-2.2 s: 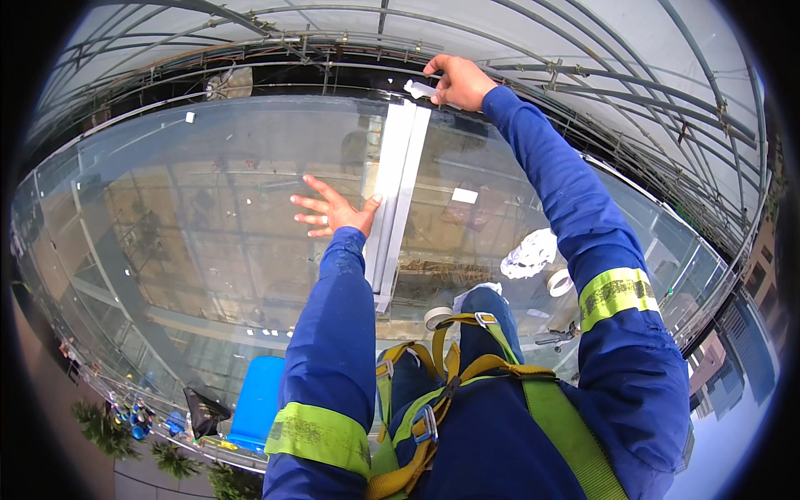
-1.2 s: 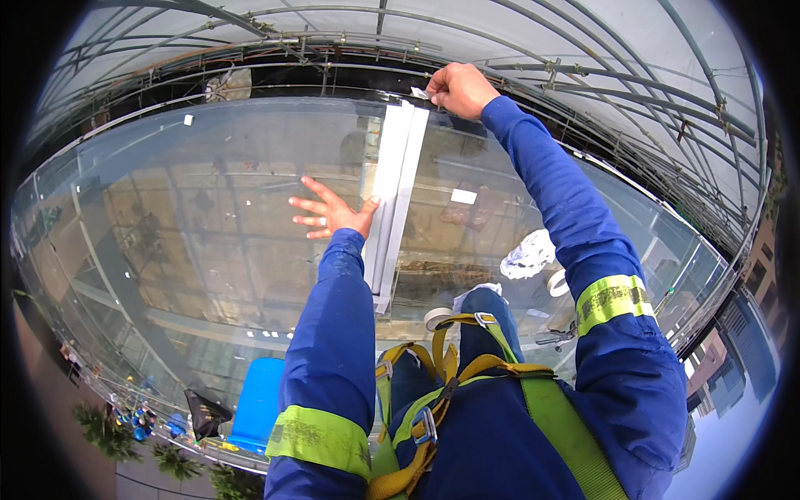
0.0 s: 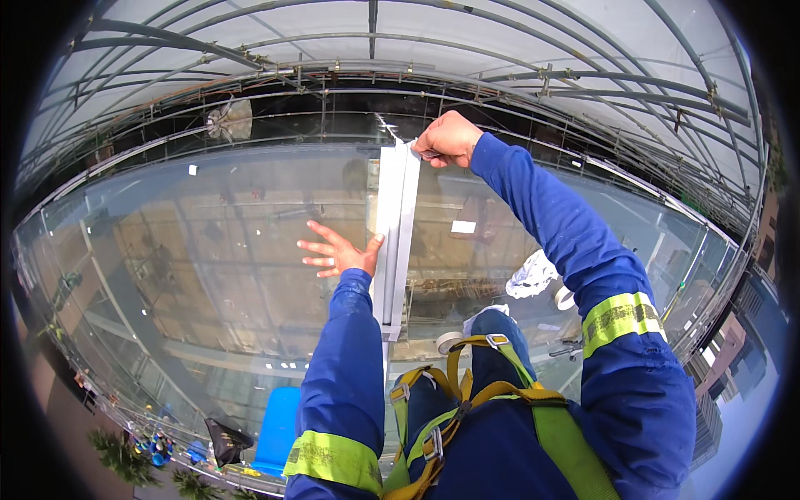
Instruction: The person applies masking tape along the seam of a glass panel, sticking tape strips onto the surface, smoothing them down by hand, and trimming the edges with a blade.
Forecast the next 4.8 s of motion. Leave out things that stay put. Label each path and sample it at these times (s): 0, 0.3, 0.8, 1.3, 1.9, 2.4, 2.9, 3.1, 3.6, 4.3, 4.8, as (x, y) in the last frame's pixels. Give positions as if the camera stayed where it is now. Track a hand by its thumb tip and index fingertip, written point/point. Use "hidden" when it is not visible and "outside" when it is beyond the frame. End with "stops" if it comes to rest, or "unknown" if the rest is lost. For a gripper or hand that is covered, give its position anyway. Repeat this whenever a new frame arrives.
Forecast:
flat metal blade: (425, 152) (422, 156) (416, 150) (418, 156) (411, 163) (416, 161) (422, 168) (435, 190) (464, 240) stops
small white masking tape scrap: hidden hidden hidden hidden hidden (402, 140) (401, 146) (433, 194) hidden hidden hidden
right hand: (414, 147)/(418, 149) (412, 148)/(413, 152) (415, 144)/(414, 148) (413, 148)/(412, 150) (405, 150)/(406, 152) (405, 146)/(405, 145) (411, 157)/(411, 154) (444, 208)/(442, 201) (403, 162)/(406, 144) (394, 142)/(395, 144) (445, 126)/(453, 104)

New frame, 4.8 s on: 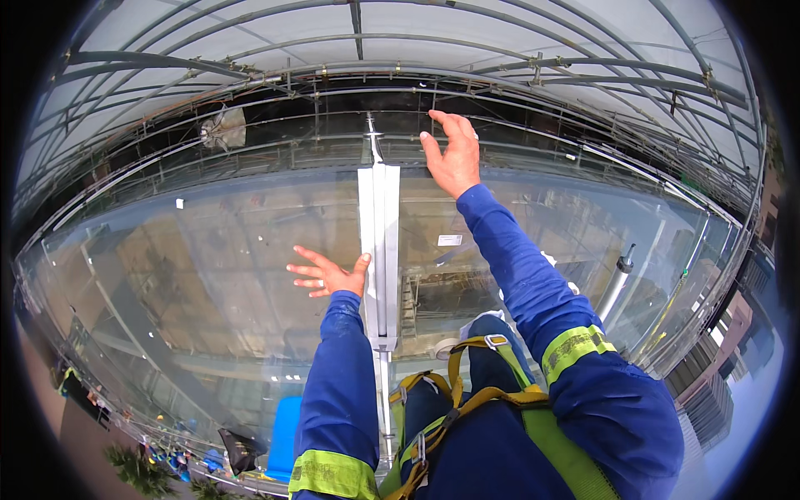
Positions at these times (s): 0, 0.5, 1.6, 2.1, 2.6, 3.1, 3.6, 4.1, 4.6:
right hand: (426, 138)/(432, 115) (439, 164)/(456, 146) (447, 160)/(455, 148) (396, 158)/(394, 148) (383, 159)/(383, 156) (380, 167)/(381, 161) (482, 255)/(480, 238) (527, 293)/(530, 280) (492, 215)/(508, 199)

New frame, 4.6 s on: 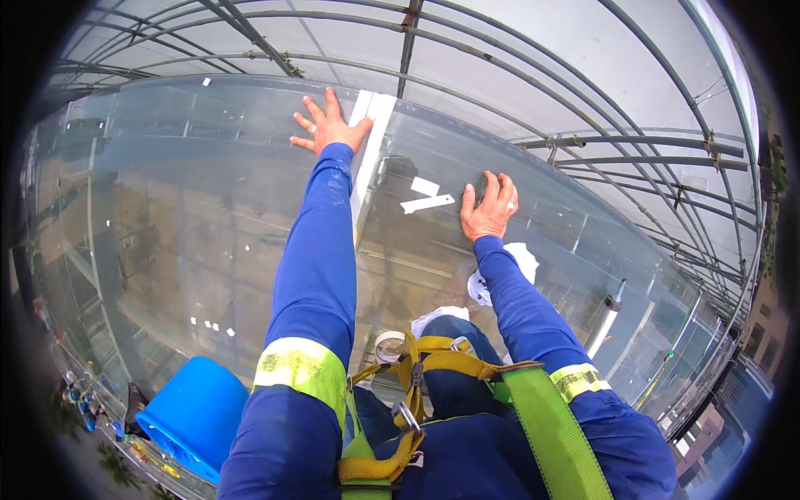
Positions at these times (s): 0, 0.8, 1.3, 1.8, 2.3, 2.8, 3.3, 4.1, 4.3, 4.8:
small white masking tape scrap: hidden hidden hidden hidden hidden hidden hidden (362, 98) (363, 47) (419, 69)
left hand: (371, 123)/(326, 89) (368, 111)/(322, 86) (369, 104)/(372, 97) (369, 102)/(370, 96) (372, 98)/(372, 93) (372, 99)/(374, 90) (368, 103)/(367, 98) (360, 100)/(362, 94) (369, 46)/(366, 44) (359, 108)/(368, 94)

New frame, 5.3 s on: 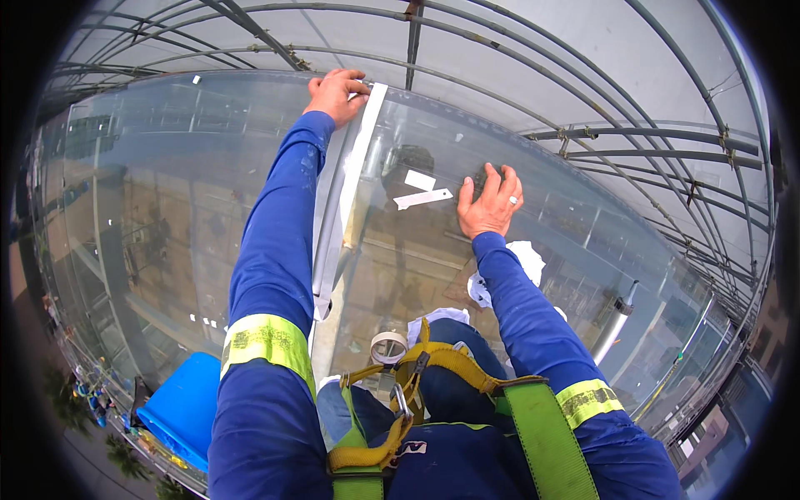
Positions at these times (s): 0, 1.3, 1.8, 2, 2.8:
left hand: (360, 98)/(365, 93) (347, 404)/(324, 390) (353, 406)/(332, 390) stops
right hand: (468, 182)/(489, 165) (481, 301)/(484, 283) (357, 220)/(341, 191) (356, 224)/(339, 195) (358, 238)/(337, 224)

